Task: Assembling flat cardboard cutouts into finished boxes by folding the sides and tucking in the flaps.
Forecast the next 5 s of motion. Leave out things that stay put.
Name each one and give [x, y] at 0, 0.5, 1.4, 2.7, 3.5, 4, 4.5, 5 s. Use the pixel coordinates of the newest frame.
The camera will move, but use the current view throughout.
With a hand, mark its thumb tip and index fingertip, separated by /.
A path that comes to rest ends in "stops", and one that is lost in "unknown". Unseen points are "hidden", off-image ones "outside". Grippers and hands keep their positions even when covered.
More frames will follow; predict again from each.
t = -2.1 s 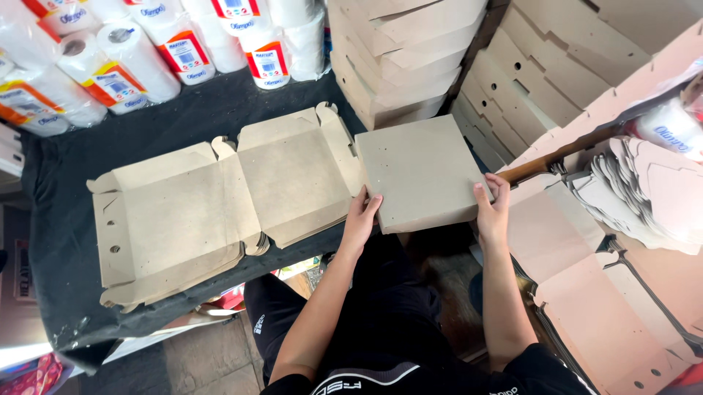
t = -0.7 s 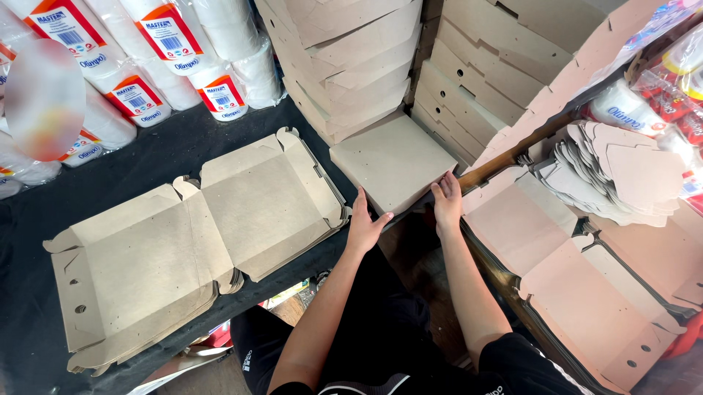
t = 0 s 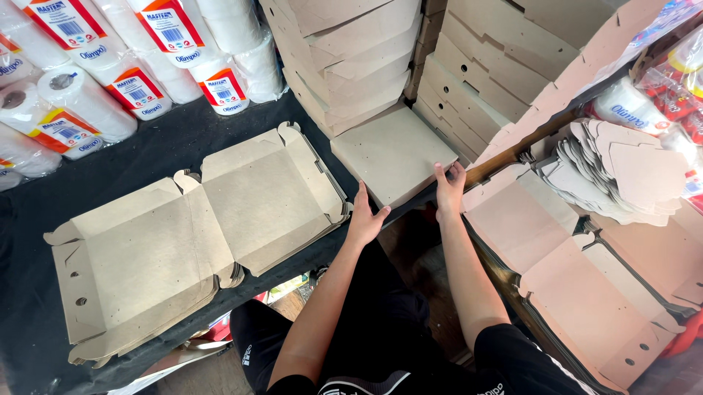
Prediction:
closed brown cardboard box: [393, 154] [399, 157] [376, 176] stops
foldable cardboard box cutout: [202, 237] [202, 237] [202, 237] [208, 231] [205, 241] [202, 253] [206, 252] [219, 262]
left hand: [389, 205]/[360, 182] [390, 210]/[363, 187] [372, 199]/[359, 170] [300, 250]/[298, 231] [269, 223]/[271, 220] [269, 227]/[273, 222] [277, 232]/[281, 228] [289, 271]/[295, 266]
right hand: [438, 163]/[455, 164] [433, 173]/[459, 175] [348, 35]/outside [320, 147]/[318, 128] [319, 185]/[314, 164] [315, 180]/[314, 164] [299, 197]/[307, 171] [302, 162]/[312, 149]

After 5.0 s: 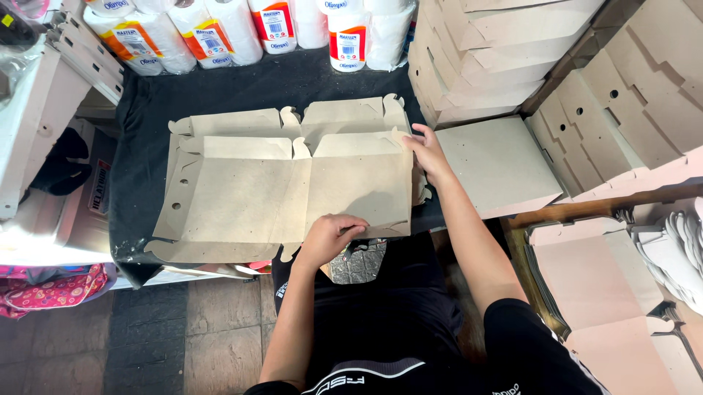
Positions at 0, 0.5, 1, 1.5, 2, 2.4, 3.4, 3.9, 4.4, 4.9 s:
foldable cardboard box cutout: [297, 197] [295, 198] [296, 200] [304, 202] [305, 196] [315, 191] [315, 181] [319, 181] [314, 178] [312, 173]
left hand: [363, 227]/[369, 224] [362, 235]/[368, 233] [364, 233]/[369, 232] [370, 239]/[374, 237] [375, 222]/[381, 221] [391, 195]/[395, 191] [303, 241]/[307, 229] [313, 227]/[312, 220] [314, 207]/[318, 197] [319, 197]/[324, 190]
right hand: [404, 135]/[415, 126] [416, 138]/[416, 128] [400, 138]/[397, 140] [394, 150]/[390, 147] [422, 137]/[413, 137] [387, 196]/[386, 184] [370, 191]/[371, 180] [343, 196]/[339, 190] [342, 188]/[345, 181] [341, 190]/[348, 180]

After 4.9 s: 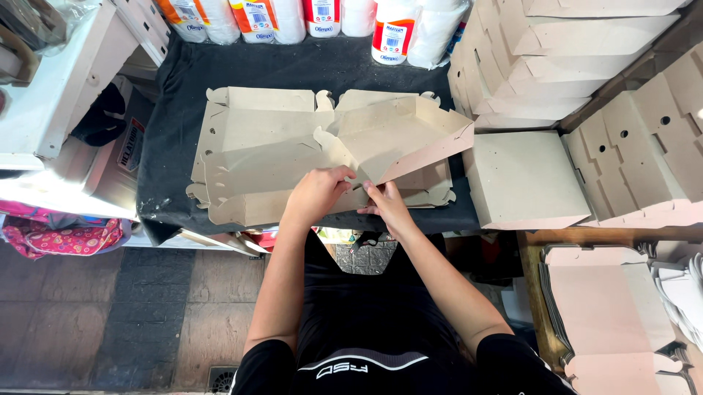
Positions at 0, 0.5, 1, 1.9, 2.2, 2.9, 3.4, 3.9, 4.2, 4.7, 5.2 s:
foldable cardboard box cutout: [343, 160] [344, 152] [355, 145] [379, 140] stops
left hand: [346, 185]/[351, 179] [356, 187]/[361, 180] [327, 182]/[326, 178] [370, 187]/[369, 173] [375, 188]/[375, 172] [377, 192]/[371, 166] [379, 194]/[374, 171] [380, 195]/[376, 171] [377, 196]/[374, 173] [374, 194]/[372, 173] [371, 197]/[370, 181]
right hand: [367, 182]/[374, 173] [369, 184]/[374, 176] [377, 189]/[374, 185] [408, 182]/[403, 183] [406, 168]/[410, 154] [397, 175]/[394, 162] [393, 181]/[386, 161] [397, 175]/[394, 158] [396, 174]/[391, 155] [394, 184]/[392, 170] [389, 181]/[386, 172]

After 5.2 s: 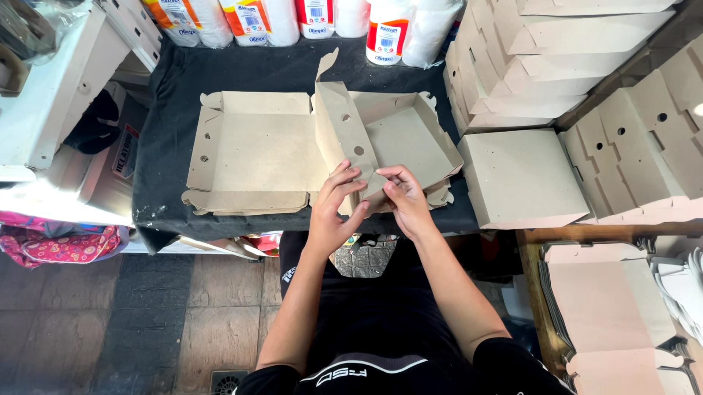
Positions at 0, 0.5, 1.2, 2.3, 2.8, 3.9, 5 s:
foldable cardboard box cutout: [377, 143] [377, 143] [378, 145] [385, 153] [384, 156] [381, 140] [373, 119]
left hand: [367, 200]/[366, 184] [366, 193]/[364, 178] [324, 105]/[318, 83] [324, 120]/[323, 95] [311, 121]/[329, 100] [314, 90]/[326, 99] [320, 80]/[330, 83]
right hand: [386, 183]/[382, 174] [388, 186]/[385, 173] [380, 195]/[377, 177] [391, 195]/[386, 179] [392, 200]/[385, 191] [406, 128]/[394, 121] unknown

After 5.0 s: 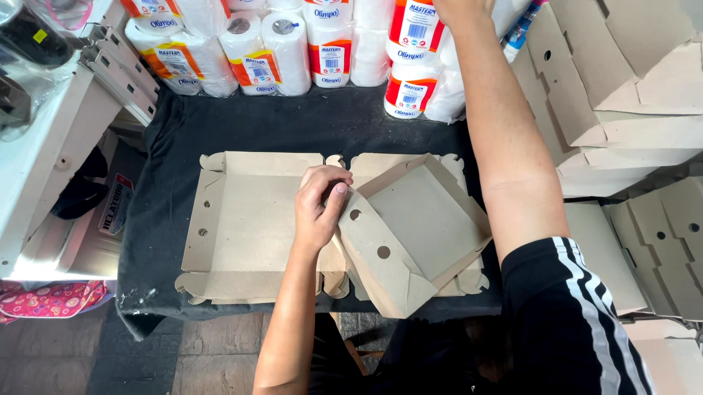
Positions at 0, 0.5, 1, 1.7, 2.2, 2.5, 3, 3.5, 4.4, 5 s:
foldable cardboard box cutout: [404, 229] [405, 229] [406, 231] [400, 244] [400, 245] [402, 247] [408, 249] [391, 246] [375, 279] [368, 272]
left hand: [342, 183]/[352, 182] [339, 187]/[348, 184] [343, 185]/[352, 182] [339, 189]/[335, 172] [343, 193]/[345, 179] [346, 204]/[351, 183] [364, 250]/[348, 209] [394, 358]/[373, 302] [303, 358]/[285, 360] [285, 364]/[275, 365]

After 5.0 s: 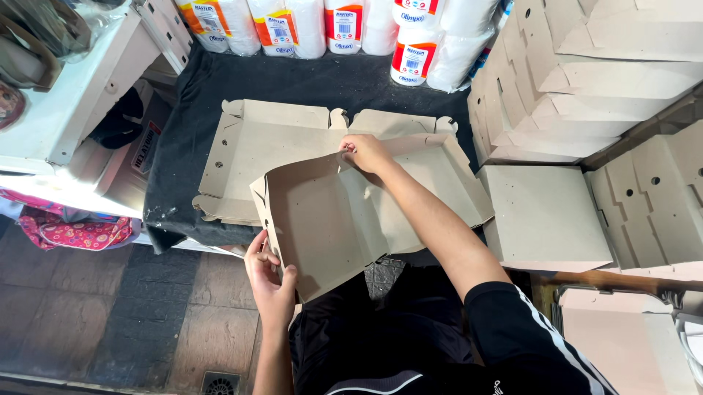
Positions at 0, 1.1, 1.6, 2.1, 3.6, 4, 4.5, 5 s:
foldable cardboard box cutout: [367, 211] [373, 215] [376, 213] [383, 210] [381, 203] [397, 198] [408, 197] [406, 207]
left hand: [288, 269]/[280, 265] [291, 257]/[279, 259] [301, 248]/[283, 253] [328, 240]/[308, 242] [298, 223]/[284, 223] [327, 221]/[324, 212] [429, 257]/[426, 215] [444, 279]/[437, 216]
right hand: [342, 154]/[340, 153] [348, 163]/[342, 163] [361, 170]/[354, 173] [363, 172]/[358, 172] [473, 178]/[479, 167] [484, 185]/[483, 178] [461, 209]/[464, 183] [453, 226]/[459, 205]

